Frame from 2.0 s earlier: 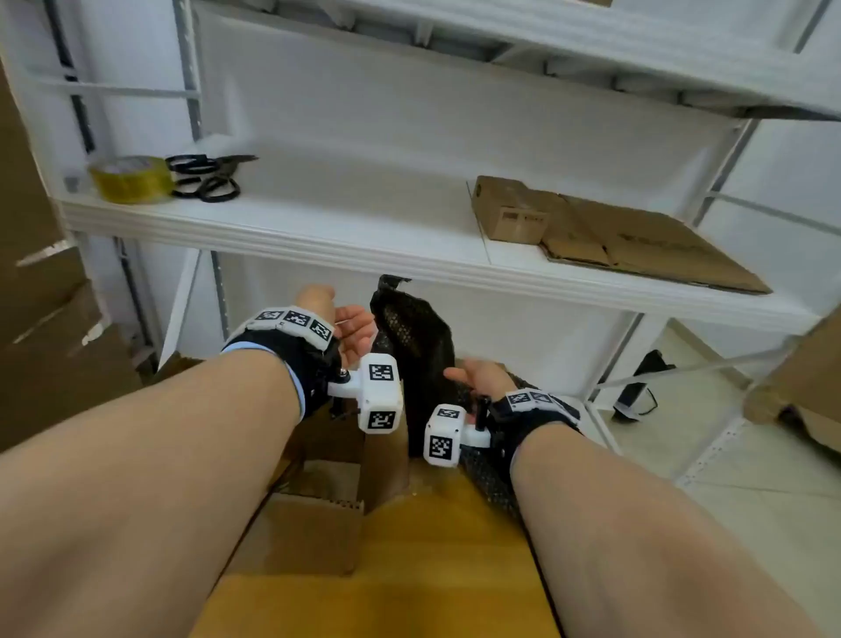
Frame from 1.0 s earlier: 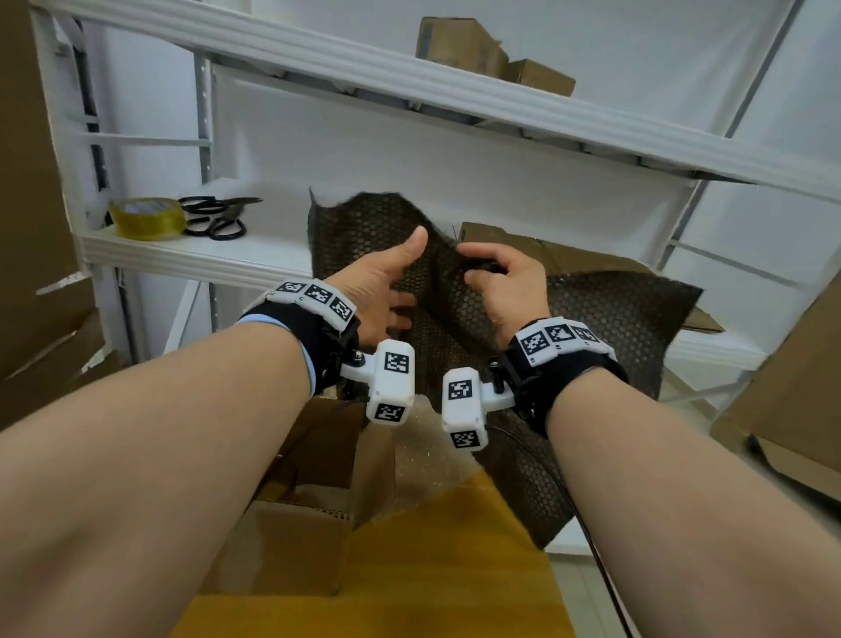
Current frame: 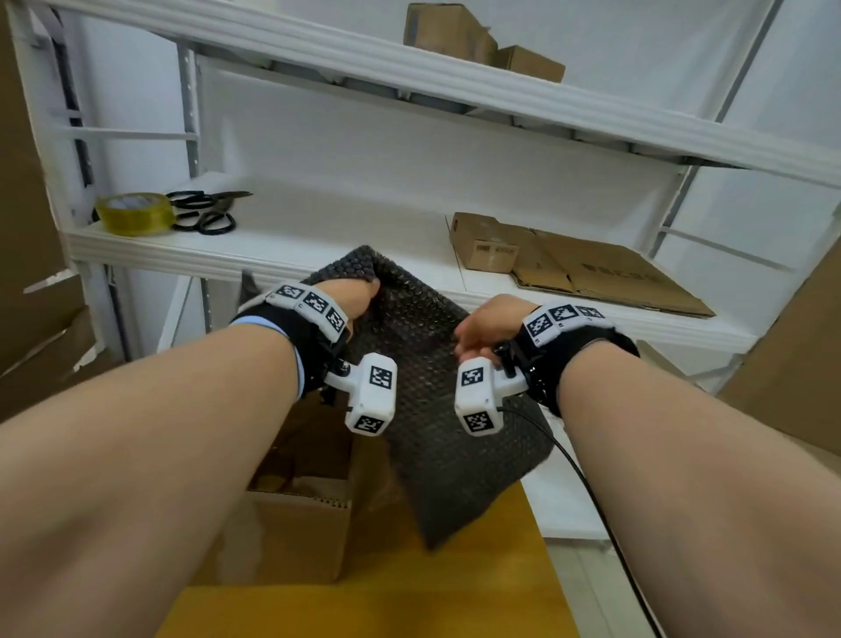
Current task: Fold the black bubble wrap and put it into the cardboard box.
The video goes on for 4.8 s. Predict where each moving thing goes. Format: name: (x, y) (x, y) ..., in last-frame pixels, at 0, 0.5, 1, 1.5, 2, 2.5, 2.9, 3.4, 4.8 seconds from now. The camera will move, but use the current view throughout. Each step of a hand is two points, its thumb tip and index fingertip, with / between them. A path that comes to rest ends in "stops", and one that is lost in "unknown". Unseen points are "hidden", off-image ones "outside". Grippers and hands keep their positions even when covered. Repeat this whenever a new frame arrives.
black bubble wrap sheet: (423, 375) (425, 326) (413, 303) (407, 360) (409, 302) (405, 347) (401, 354) (414, 326) (410, 311)
left hand: (379, 286)/(369, 300) (401, 243)/(396, 245) (415, 248)/(393, 233) (355, 248)/(367, 238) (324, 193)/(309, 211) (325, 179)/(323, 193) (341, 162)/(349, 183) (365, 249)/(318, 160) (330, 235)/(331, 236)
right hand: (456, 350)/(454, 346) (457, 298)/(468, 293) (448, 298)/(456, 287) (424, 385)/(431, 341) (515, 286)/(530, 290) (429, 351)/(451, 284) (438, 330)/(441, 323) (498, 269)/(466, 254) (490, 318)/(496, 273)

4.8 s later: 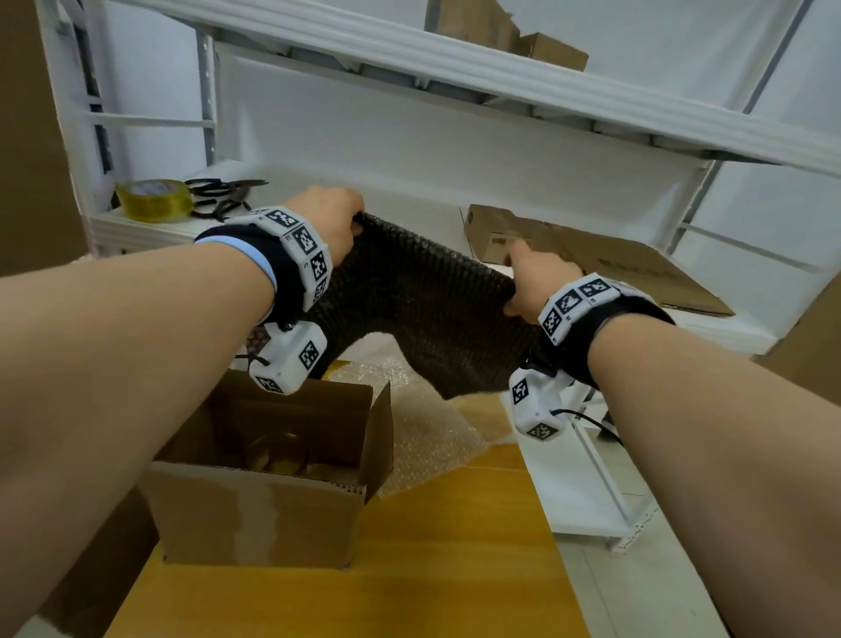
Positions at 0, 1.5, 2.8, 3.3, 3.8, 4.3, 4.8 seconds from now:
black bubble wrap sheet: (427, 303) (450, 373) (448, 331) (403, 294) (417, 314) (438, 351) (434, 349)
left hand: (350, 224)/(351, 225) (431, 291)/(425, 272) (349, 256)/(335, 255) (361, 236)/(346, 242) (438, 249)/(412, 276) (426, 248)/(432, 225) (404, 194)/(400, 191)
right hand: (507, 311)/(515, 266) (490, 305)/(485, 300) (516, 305)/(521, 311) (428, 299)/(460, 213) (445, 273)/(446, 262) (469, 292)/(451, 270) (443, 327)/(461, 267)

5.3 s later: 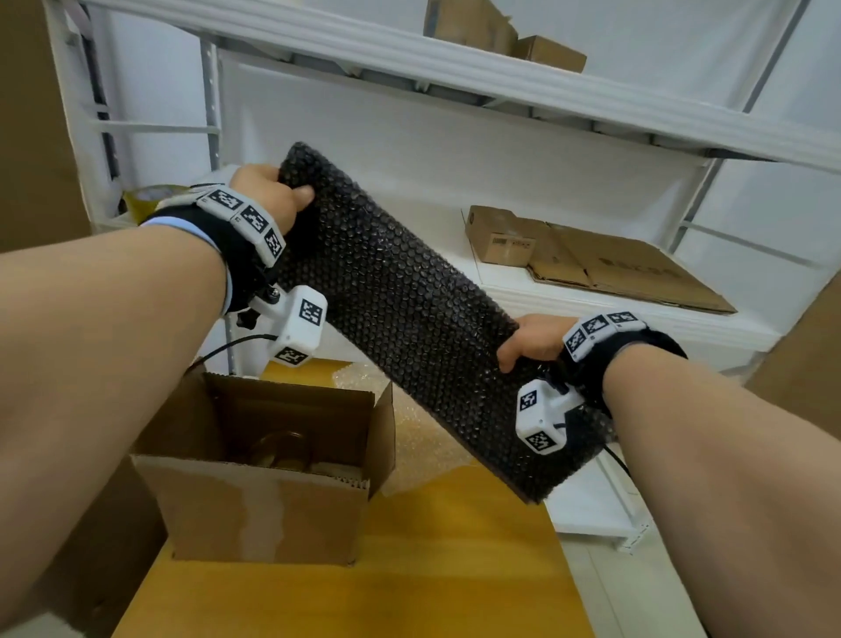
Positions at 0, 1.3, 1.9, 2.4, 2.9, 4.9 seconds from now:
black bubble wrap sheet: (420, 322) (423, 337) (417, 264) (326, 272) (291, 310) (244, 352)
open cardboard box: (265, 470) (303, 484) (358, 499) (333, 500) (336, 510) (332, 497)
left hand: (316, 183)/(301, 189) (352, 483)/(357, 463) (422, 452)/(414, 464) (329, 500)/(345, 403) (326, 522)/(332, 434) (324, 417)/(345, 401)
right hand: (496, 375)/(503, 364) (466, 325)/(459, 317) (477, 272)/(470, 263) (412, 296)/(410, 275) (394, 407)/(396, 385) (376, 477)/(377, 417)

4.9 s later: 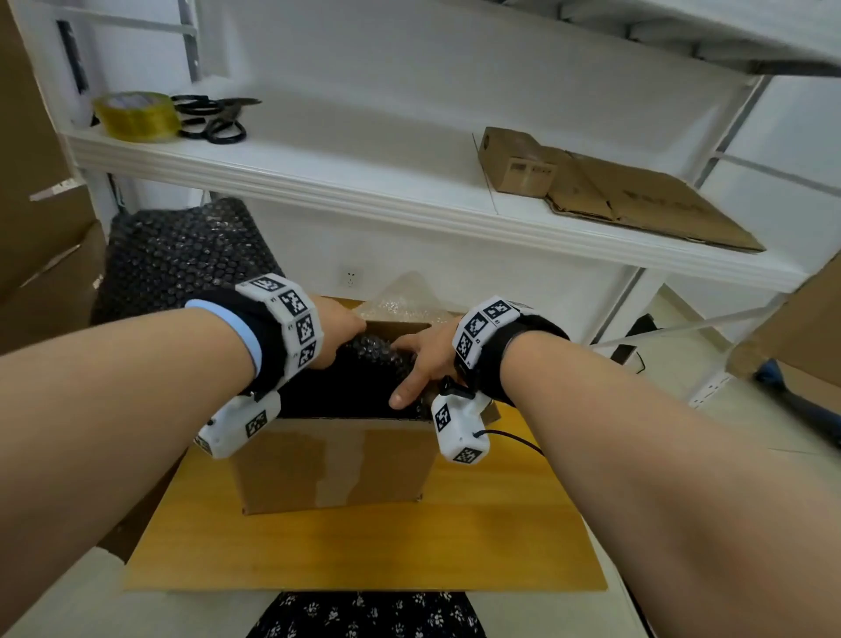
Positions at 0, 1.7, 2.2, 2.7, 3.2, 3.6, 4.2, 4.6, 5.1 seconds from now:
black bubble wrap sheet: (243, 276) (231, 317) (247, 311) (274, 310) (257, 308) (295, 341) (300, 344) (312, 340) (264, 355)
open cardboard box: (344, 428) (370, 451) (368, 453) (363, 453) (366, 453) (356, 454) (349, 450) stops
left hand: (333, 348)/(354, 333) (342, 491)/(367, 404) (339, 499)/(392, 398) (328, 506)/(388, 396) (329, 508)/(373, 397) (328, 503)/(360, 390) (328, 495)/(330, 403) (309, 422)/(306, 375) (318, 478)/(305, 390)
right hand: (390, 408)/(388, 350) (392, 403)/(397, 391) (377, 389)/(392, 359) (396, 382)/(398, 370) (341, 369)/(360, 339) (368, 359)/(369, 361) (365, 347)/(350, 345) (385, 358)/(359, 333) (296, 394)/(296, 349)

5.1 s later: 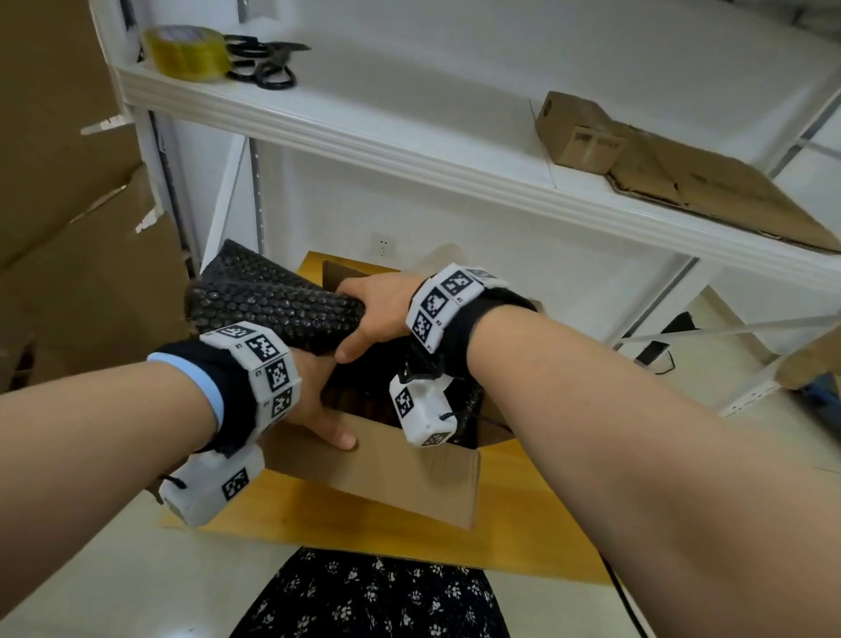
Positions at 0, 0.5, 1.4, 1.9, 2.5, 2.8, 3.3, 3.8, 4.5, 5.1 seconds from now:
black bubble wrap sheet: (309, 313) (370, 335) (382, 325) (368, 318) (376, 347) (393, 358) (389, 354) (381, 356) (388, 351) (396, 350)
open cardboard box: (381, 418) (391, 416) (400, 411) stops
left hand: (355, 443)/(344, 354) (379, 436)/(358, 356) (361, 330)/(338, 335) (355, 387)/(334, 361) (350, 340)/(334, 307) (358, 396)/(353, 351) (341, 452)/(343, 355) (341, 446)/(346, 342) (340, 438)/(356, 354) (348, 373)/(348, 347)
right hand: (340, 357)/(340, 310) (423, 327)/(405, 332) (413, 345)/(412, 298) (405, 306)/(411, 307) (394, 337)/(378, 315) (417, 349)/(386, 310) (382, 334)/(394, 310) (387, 326)/(391, 316) (412, 349)/(405, 314) (419, 341)/(408, 321)

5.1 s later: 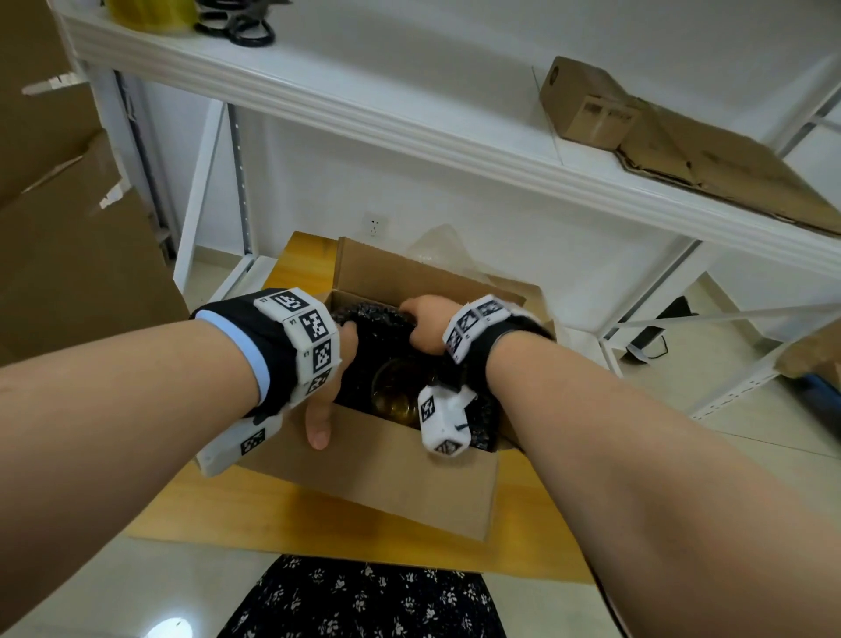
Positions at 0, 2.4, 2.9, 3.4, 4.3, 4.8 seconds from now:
black bubble wrap sheet: (388, 342) hidden hidden (420, 340) stops

